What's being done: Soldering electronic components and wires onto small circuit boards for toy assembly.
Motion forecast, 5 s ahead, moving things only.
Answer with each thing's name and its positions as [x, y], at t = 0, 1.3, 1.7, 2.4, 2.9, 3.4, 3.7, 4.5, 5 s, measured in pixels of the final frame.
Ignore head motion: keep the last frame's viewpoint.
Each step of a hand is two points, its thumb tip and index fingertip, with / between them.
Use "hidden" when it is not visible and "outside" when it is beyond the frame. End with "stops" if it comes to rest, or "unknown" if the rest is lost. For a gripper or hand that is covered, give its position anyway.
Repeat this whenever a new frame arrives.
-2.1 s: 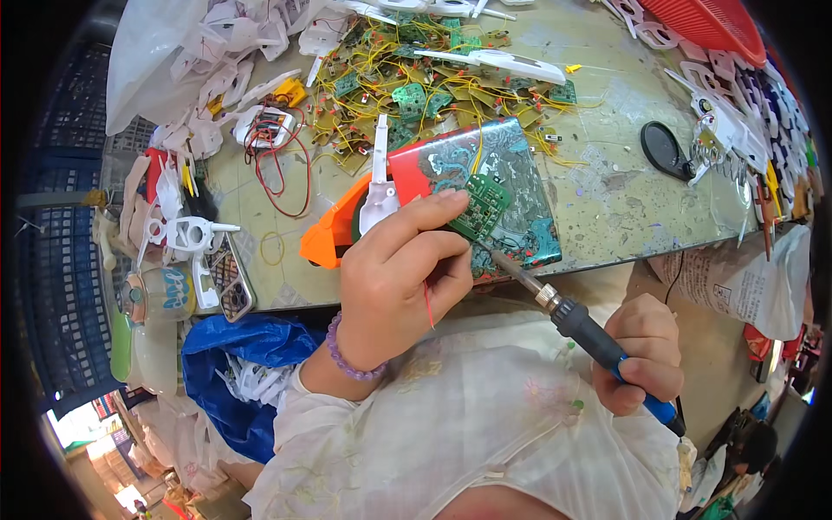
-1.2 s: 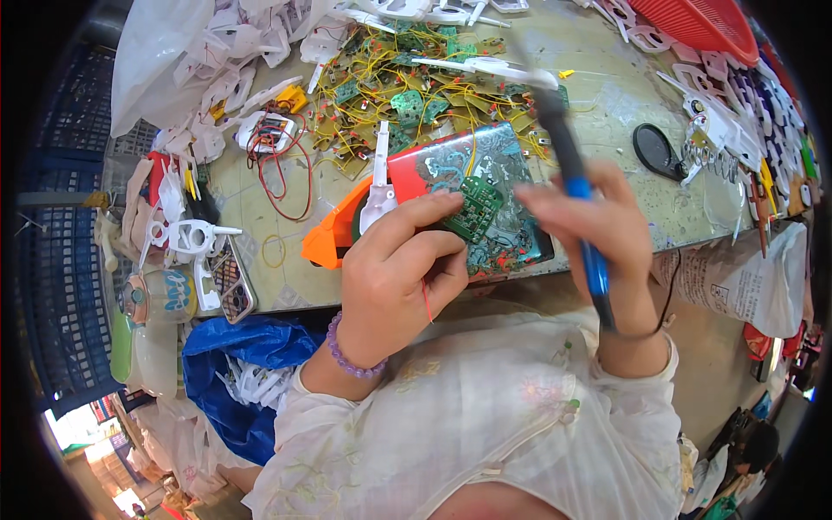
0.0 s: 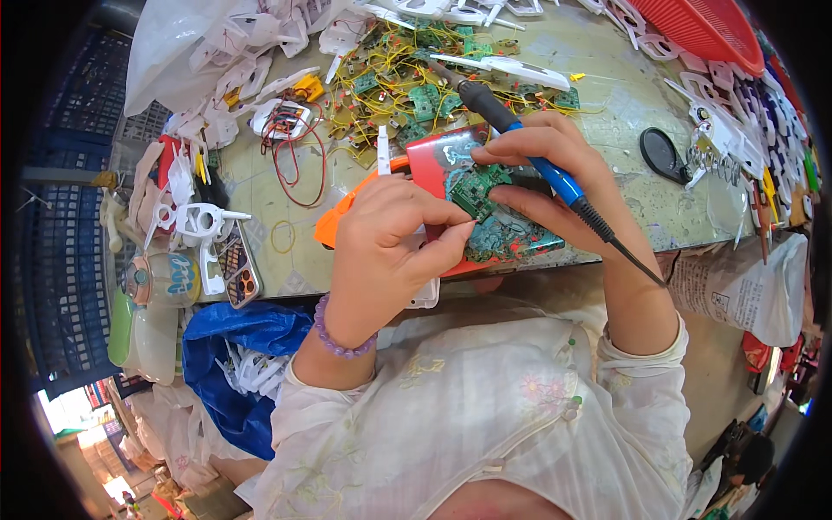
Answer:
blue and black soldering iron: [504, 121] [618, 279] [600, 273] [598, 263] [601, 267] [605, 271] [605, 272] [783, 230] [735, 173]
left hand: [453, 232]/[451, 219] [457, 221]/[459, 211] [458, 218]/[459, 211] [459, 220]/[460, 212] [452, 218]/[461, 209] [452, 218]/[460, 210] [453, 221]/[459, 211] [450, 222]/[452, 213] [463, 216]/[458, 207]
right hand: [501, 194]/[491, 152] [671, 384]/[653, 331] [642, 375]/[627, 321] [647, 364]/[629, 311] unknown

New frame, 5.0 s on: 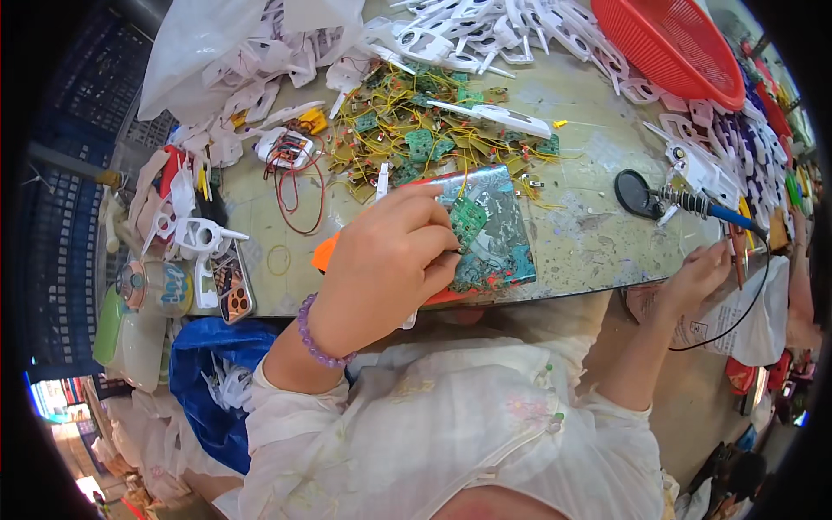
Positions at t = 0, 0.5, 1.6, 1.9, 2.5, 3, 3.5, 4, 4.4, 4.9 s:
green circuit board with yellow wires: [467, 220] [456, 218] [388, 206] hidden hidden hidden hidden hidden hidden hidden
white toy front shell with speaker: [503, 118] [503, 118] [503, 118] [492, 115] [537, 82] [502, 228] [463, 229] [454, 221] [460, 221] [463, 222]
left hand: [447, 252]/[442, 244] [461, 227]/[456, 186] [392, 263]/[387, 212] [372, 240]/[374, 221] [373, 232]/[367, 213] [390, 248]/[389, 231] [440, 258]/[441, 247] [442, 253]/[443, 243] stops
right hand: [719, 243]/[721, 236] [602, 269]/[610, 247] [401, 250]/[373, 236] [468, 132]/[457, 108] [553, 79]/[555, 73] [524, 201]/[515, 192] [454, 207]/[425, 199] [483, 253]/[476, 190] [670, 221]/[677, 200] [730, 198]/[726, 191]

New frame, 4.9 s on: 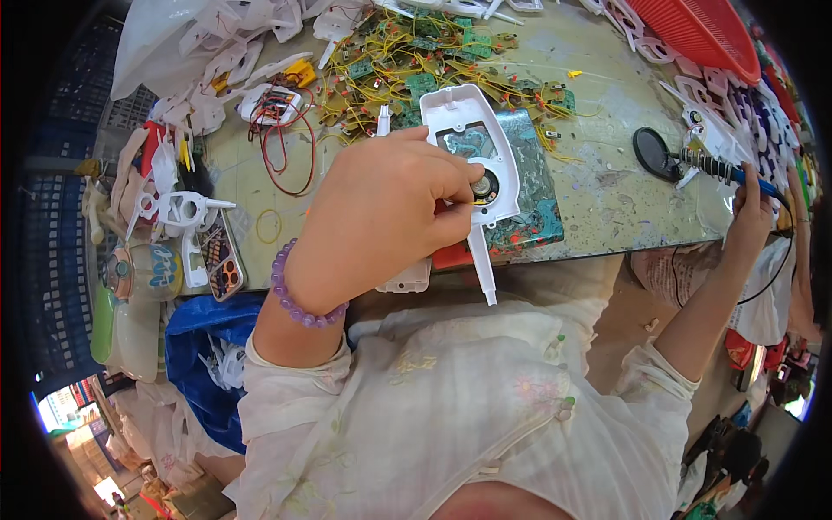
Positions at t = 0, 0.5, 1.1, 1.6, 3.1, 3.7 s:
blue and black soldering iron: [725, 170] [701, 311] [609, 280] [593, 292] [652, 273] [629, 289]
left hand: [455, 204]/[452, 199] [453, 201]/[453, 197] [455, 207]/[454, 199] [457, 204]/[456, 196] [427, 194]/[439, 178] [470, 208]/[466, 203]
right hand: [748, 171]/[743, 163] [750, 385]/[744, 348] [668, 363]/[666, 300] [630, 384]/[648, 328] [694, 350]/[693, 311] [666, 376]/[673, 321]

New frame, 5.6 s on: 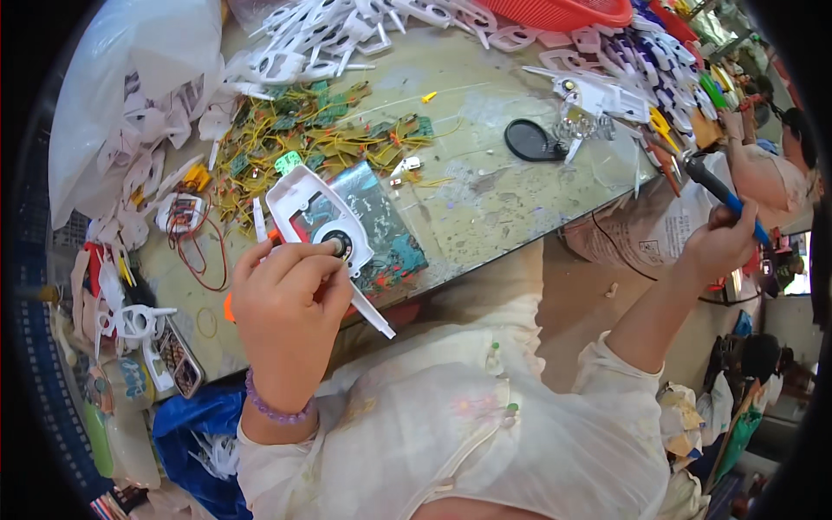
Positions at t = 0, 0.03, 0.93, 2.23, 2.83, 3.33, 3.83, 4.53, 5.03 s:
blue and black soldering iron: [709, 182] [710, 182] [609, 132] stops
white toy back shell with battery wires: [304, 295] [304, 295] [304, 295] [305, 328] [233, 465] hidden hidden hidden hidden
white toy front shell with speaker: [328, 234] [330, 232] [329, 236] [295, 308] [216, 467] hidden hidden hidden hidden
white toy back shell with battery wires: hidden hidden hidden hidden hidden hidden hidden [205, 334] [252, 311]
left hand: [335, 268]/[331, 267] [337, 268]/[332, 266] [265, 271]/[267, 239] [233, 293]/[225, 262] [227, 468]/[220, 444] [169, 317]/[162, 293] [138, 118]/[137, 124] [177, 294]/[187, 299] [252, 282]/[251, 279]
right hand: [752, 201]/[740, 197] [752, 194]/[740, 191] [388, 318]/[348, 316] [211, 258]/[212, 250] [308, 419]/[231, 391] [430, 296]/[415, 289] [478, 242]/[472, 234] [356, 314]/[348, 218] [338, 348]/[302, 341]

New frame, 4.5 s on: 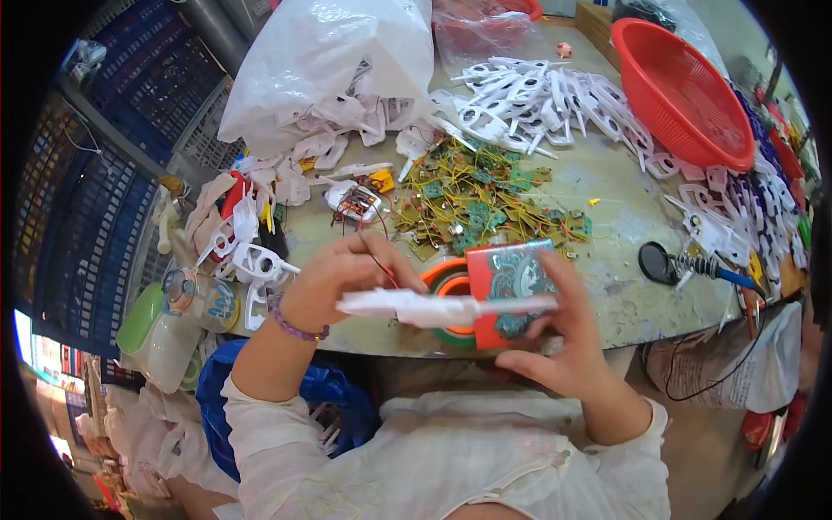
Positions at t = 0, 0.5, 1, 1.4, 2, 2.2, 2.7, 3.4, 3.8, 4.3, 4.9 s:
white toy back shell with battery wires: [429, 308] [443, 311] [444, 321] [444, 321] [444, 321] [444, 321] [444, 321] [444, 321] [449, 311] [415, 341] [450, 310]
green circuit board with yellow wires: hidden hidden [534, 176] [532, 158] [487, 224] [498, 235] [494, 255] [518, 257] [506, 277] stops
left hand: [370, 268]/[375, 276] [421, 291]/[418, 288] [422, 312]/[421, 261] [422, 282]/[431, 241] [487, 250]/[484, 219] [489, 276]/[494, 259] [460, 266]/[459, 245] [450, 254]/[455, 228] [423, 328]/[423, 305] [374, 301]/[380, 297] [448, 290]/[457, 281]
right hand: [511, 347]/[542, 277] [464, 372]/[443, 354] [542, 176]/[536, 166] [544, 167]/[542, 149] [526, 289]/[536, 270] [511, 288]/[515, 245] [529, 267]/[523, 246] [535, 255]/[533, 238] [523, 275]/[526, 260] [505, 337]/[480, 315] [464, 376]/[446, 360]

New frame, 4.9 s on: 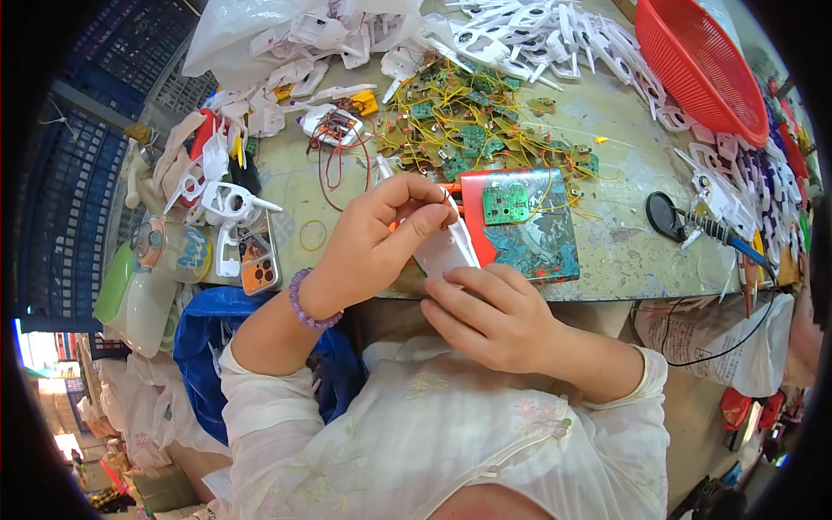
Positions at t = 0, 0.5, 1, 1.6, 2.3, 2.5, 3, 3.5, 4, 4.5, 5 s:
blue and black soldering iron: [722, 233] [722, 233] [722, 233] [722, 233] [722, 233] [722, 233] [722, 233] [722, 233] [722, 233] [726, 236] [712, 321]
white toy back shell with battery wires: [439, 242] [432, 259] [434, 262] [429, 262] [434, 258] [439, 260] stops
left hand: [437, 219]/[448, 209] [464, 237]/[466, 221] [462, 229]/[467, 212] [464, 249]/[475, 232] [468, 245]/[479, 233] [470, 244]/[475, 223] [478, 240]/[483, 230] [483, 250]/[490, 236] [483, 240]/[495, 230] stops
right hand: [455, 321]/[434, 302] [497, 219]/[501, 202] [502, 271]/[506, 252] [509, 250]/[513, 235] [518, 240]/[515, 217] [511, 253]/[519, 240] [513, 284]/[518, 263] [520, 257]/[524, 245] [608, 223]/[620, 202] [753, 242]/[750, 242] [746, 369]/[740, 354]

